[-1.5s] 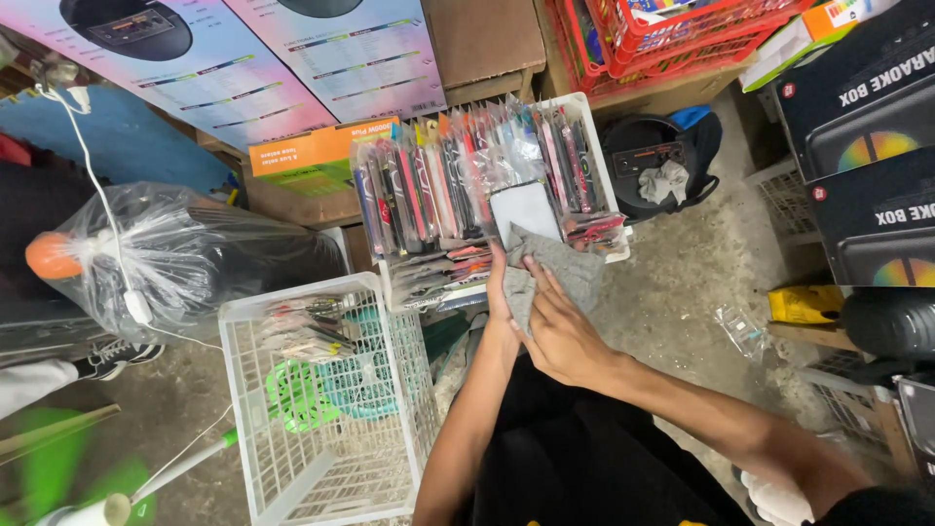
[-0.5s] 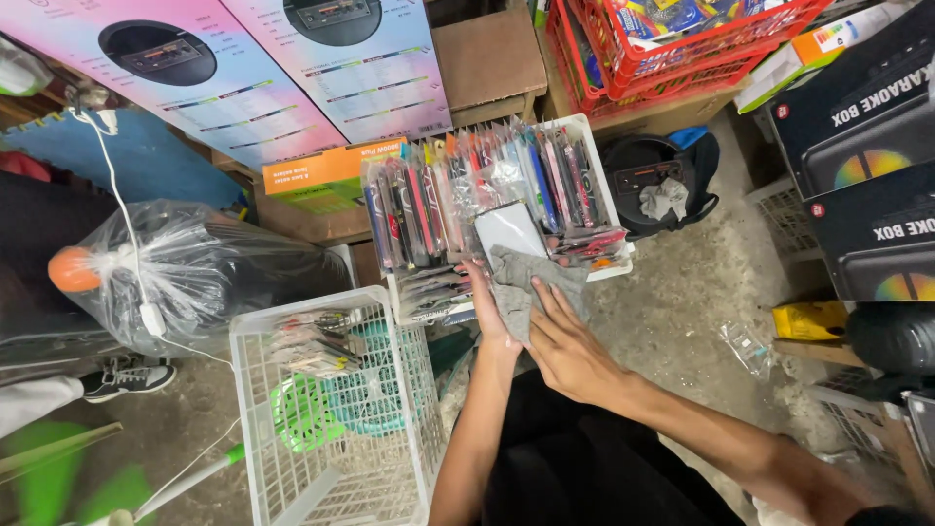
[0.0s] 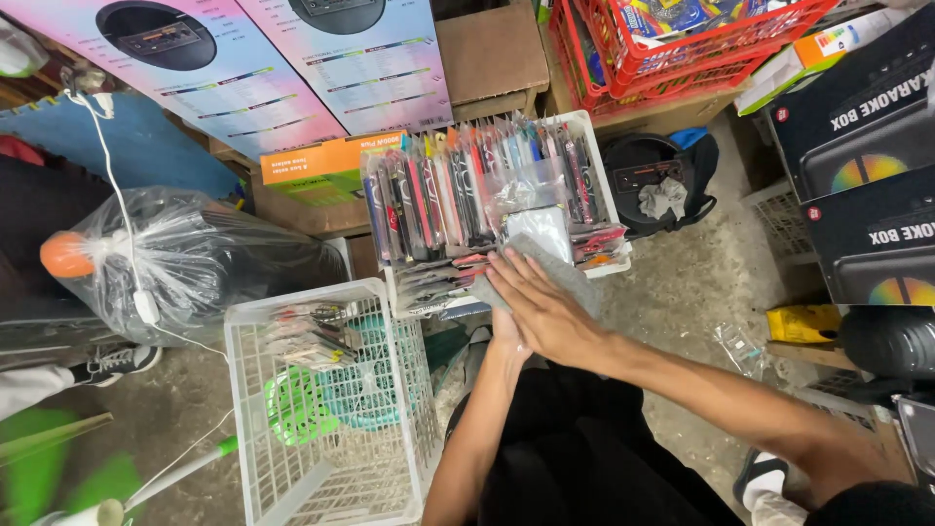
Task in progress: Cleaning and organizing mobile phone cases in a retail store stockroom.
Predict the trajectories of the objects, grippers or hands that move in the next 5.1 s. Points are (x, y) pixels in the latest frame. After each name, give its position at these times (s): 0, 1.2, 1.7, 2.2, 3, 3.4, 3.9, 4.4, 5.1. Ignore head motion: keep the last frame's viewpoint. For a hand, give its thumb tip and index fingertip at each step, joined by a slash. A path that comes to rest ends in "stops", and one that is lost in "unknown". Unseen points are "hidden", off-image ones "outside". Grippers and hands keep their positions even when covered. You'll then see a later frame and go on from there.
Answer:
grey cleaning cloth: (544, 281) (582, 278) (587, 216) (590, 177) (504, 163) (532, 162) (573, 178) (566, 162) (521, 186)
black phone case in plastic sleeve: (541, 248) (624, 280) (627, 198) (628, 148) (554, 228) (562, 231) (541, 215) (523, 226) (516, 216)
left hand: (496, 276)/(524, 254) (605, 311)/(638, 275) unknown
right hand: (516, 309)/(492, 268) (616, 322)/(587, 256) unknown

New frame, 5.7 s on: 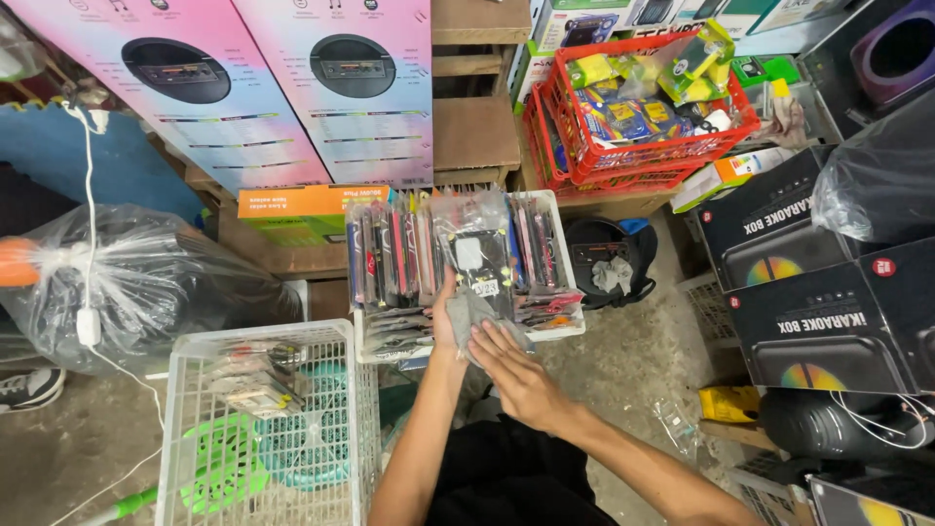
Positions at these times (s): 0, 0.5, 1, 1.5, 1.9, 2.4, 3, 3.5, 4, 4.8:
grey cleaning cloth: (475, 321) (463, 300) (446, 276) (461, 265) (441, 270) (464, 251) (485, 307) (522, 353) (600, 275) (567, 279)
black phone case in plastic sleeve: (481, 278) (483, 291) (482, 281) (489, 349) (472, 349) (485, 343) (471, 302) (495, 316) (572, 209) (532, 236)
left hand: (445, 269)/(487, 263) (453, 307)/(473, 287) (429, 278)/(455, 261) (441, 285)/(468, 262) (456, 289)/(476, 278) (481, 291)/(491, 278) (441, 257)/(454, 236) (478, 263)/(461, 255) (444, 272)/(407, 257) (268, 437)/(263, 434)
right hand: (497, 369)/(473, 341) (475, 344)/(448, 317) (470, 322)/(443, 299) (459, 291)/(432, 264) (461, 292)/(430, 272) (507, 285)/(484, 250) (511, 368)/(485, 333) (504, 360)/(505, 331) (573, 228)/(584, 229) (539, 255)/(549, 256)

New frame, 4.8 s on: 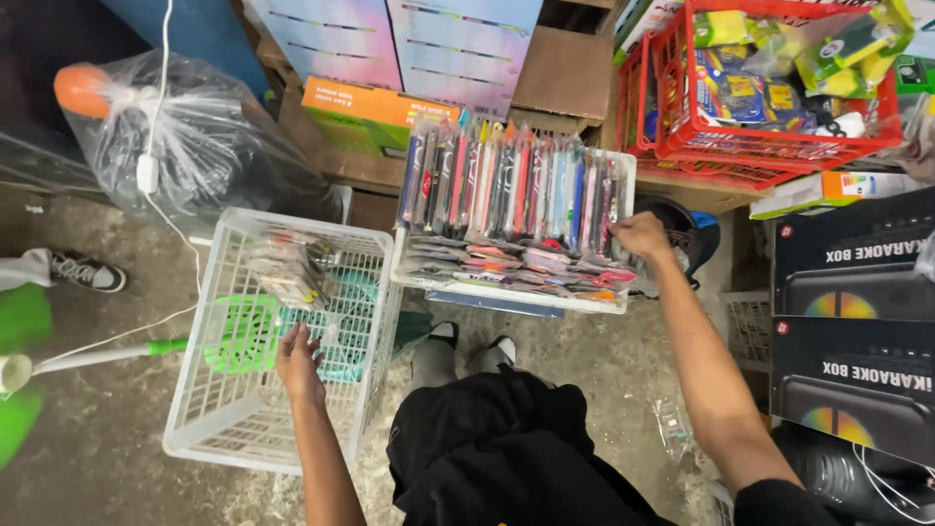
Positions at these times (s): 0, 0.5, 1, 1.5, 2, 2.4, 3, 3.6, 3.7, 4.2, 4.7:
grey cleaning cloth: (631, 260) (665, 266) (689, 310) (692, 348) (680, 300) (618, 297) (571, 290) (533, 311) (531, 311) (526, 313) (515, 285)
clear gold-edged phone case in plastic sleeve: hidden (296, 290) (294, 292) (250, 324) (382, 245) (503, 257) (521, 262) (533, 263) (529, 264) (528, 265) (531, 282)
left hand: (302, 327)/(298, 323) (316, 301)/(280, 303) (322, 301)/(264, 296) (274, 311)/(223, 321) (314, 238)/(386, 205) (452, 226)/(521, 224) (506, 240)/(543, 235) (487, 229)/(553, 229) (476, 228)/(547, 227) (484, 234)/(547, 232) (474, 259)/(523, 251)
right hand: (610, 227)/(619, 231) (656, 216)/(656, 227) (707, 258)/(699, 271) (714, 340)/(705, 339) (720, 290)/(703, 281) (652, 303)/(637, 291) (546, 322)/(549, 305) (489, 363)/(504, 336) (494, 368)/(503, 335) (507, 353)/(511, 345) (508, 295)/(508, 285)

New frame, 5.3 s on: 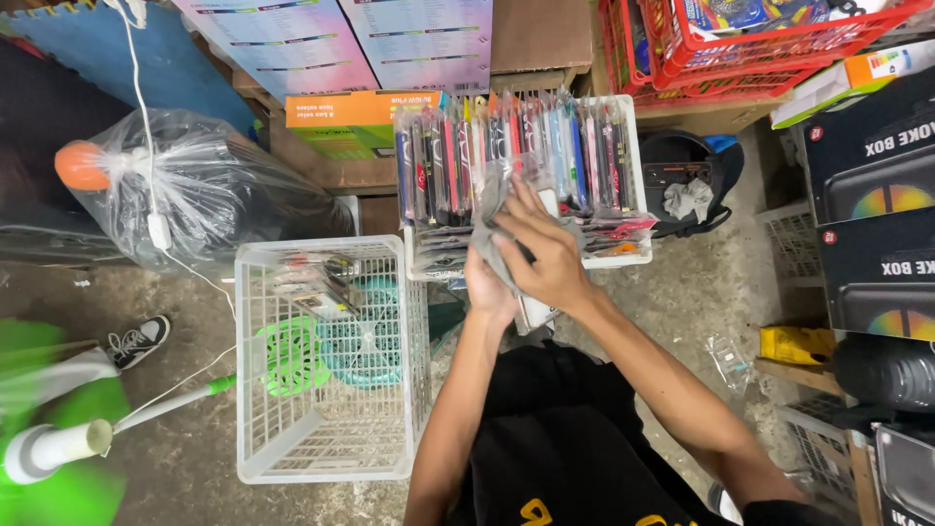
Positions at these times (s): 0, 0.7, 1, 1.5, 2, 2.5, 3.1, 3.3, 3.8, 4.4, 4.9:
grey cleaning cloth: (504, 226) (499, 217) (484, 178) (472, 182) (499, 166) (527, 167) (514, 172) (508, 209) (514, 267) (538, 264) (566, 275)
clear gold-edged phone case in plastic sleeve: (532, 256) (530, 251) (529, 265) (531, 272) (531, 264) (531, 258) (525, 254) (515, 248) (517, 233) (523, 231) (522, 196)
left hand: (482, 232)/(506, 203) (479, 224)/(507, 198) (468, 221)/(510, 191) (487, 227)/(522, 210) (495, 218)/(533, 210) (499, 207)/(530, 201) (486, 203)/(522, 193) (481, 210)/(506, 197) (479, 193)/(516, 182) (482, 192)/(519, 181) (496, 199)/(501, 175)
right hand: (500, 243)/(498, 219) (502, 253)/(491, 218) (486, 216)/(471, 183) (481, 211)/(468, 185) (529, 196)/(516, 167) (523, 207)/(540, 165) (540, 229)/(527, 190) (540, 263)/(525, 226) (544, 317)/(529, 281) (568, 293)/(553, 255) (571, 251)/(560, 228)

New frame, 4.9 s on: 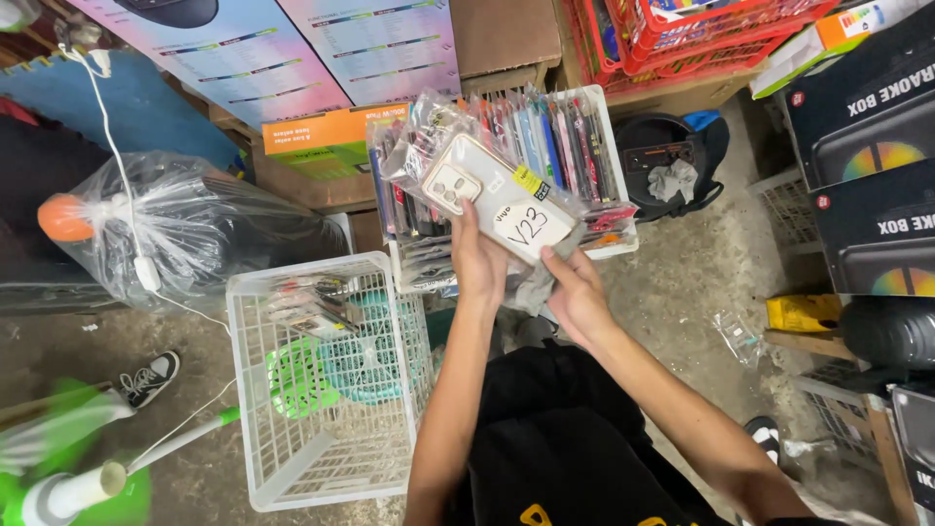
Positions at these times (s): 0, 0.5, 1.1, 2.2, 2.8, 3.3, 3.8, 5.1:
grey cleaning cloth: (546, 272) (546, 274) (589, 255) (563, 247) (529, 267) (534, 245) (537, 190) (497, 190)
clear gold-edged phone case in plastic sleeve: (494, 197) (463, 195) (472, 210) (491, 207) (502, 200) (520, 199) (538, 242) (529, 272)
left hand: (468, 204)/(472, 178) (450, 209)/(444, 182) (443, 209)/(462, 188) (440, 196)/(504, 164) (442, 200)/(512, 167) (481, 211)/(526, 197) (526, 231)/(548, 217) (475, 226)/(533, 218)
right hand: (548, 248)/(536, 225) (555, 248)/(545, 242) (608, 244)/(592, 233) (531, 269)/(546, 232) (487, 305)/(507, 252) (508, 266)/(517, 219) (515, 193)/(521, 142) (488, 236)/(495, 207)

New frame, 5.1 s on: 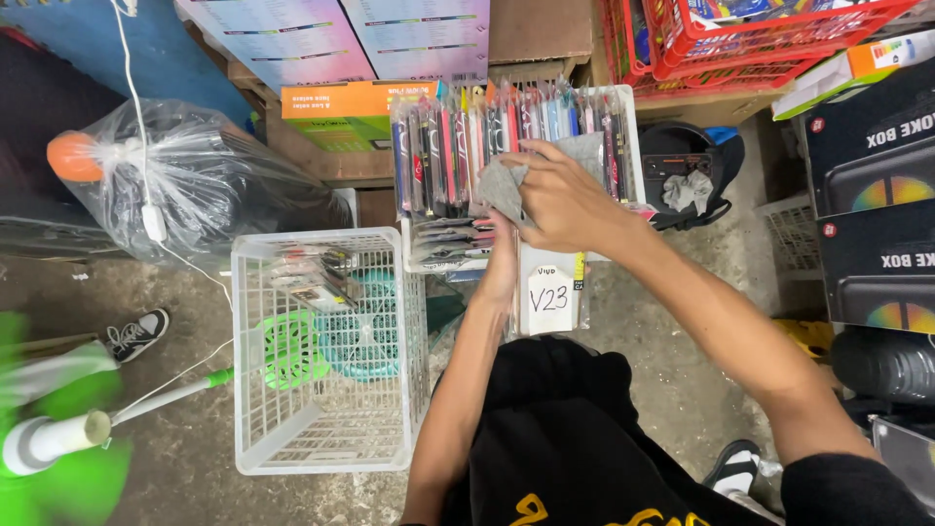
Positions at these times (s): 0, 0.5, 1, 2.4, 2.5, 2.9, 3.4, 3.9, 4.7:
grey cleaning cloth: (529, 178) (530, 175) (551, 167) (621, 249) (626, 260) (698, 267) (704, 198) (694, 205) (679, 215)
clear gold-edged phone case in plastic sleeve: (548, 266) (554, 264) (542, 249) (571, 196) (587, 203) (680, 186) (693, 125) (661, 138) (649, 135)
left hand: (500, 213)/(557, 212) (537, 227)/(551, 203) (517, 211)/(538, 193) (567, 188)/(533, 154) (592, 193)/(559, 157) (687, 205)/(662, 150) (656, 161)/(639, 147) (636, 160)/(612, 162) (641, 160)/(617, 147)
right hand: (514, 224)/(524, 196) (526, 215)/(492, 182) (556, 196)/(534, 167) (597, 254)/(603, 244) (603, 264)/(627, 270) (680, 253)/(695, 247) (701, 165)/(706, 177) (662, 178)/(657, 161) (653, 180)/(644, 172)

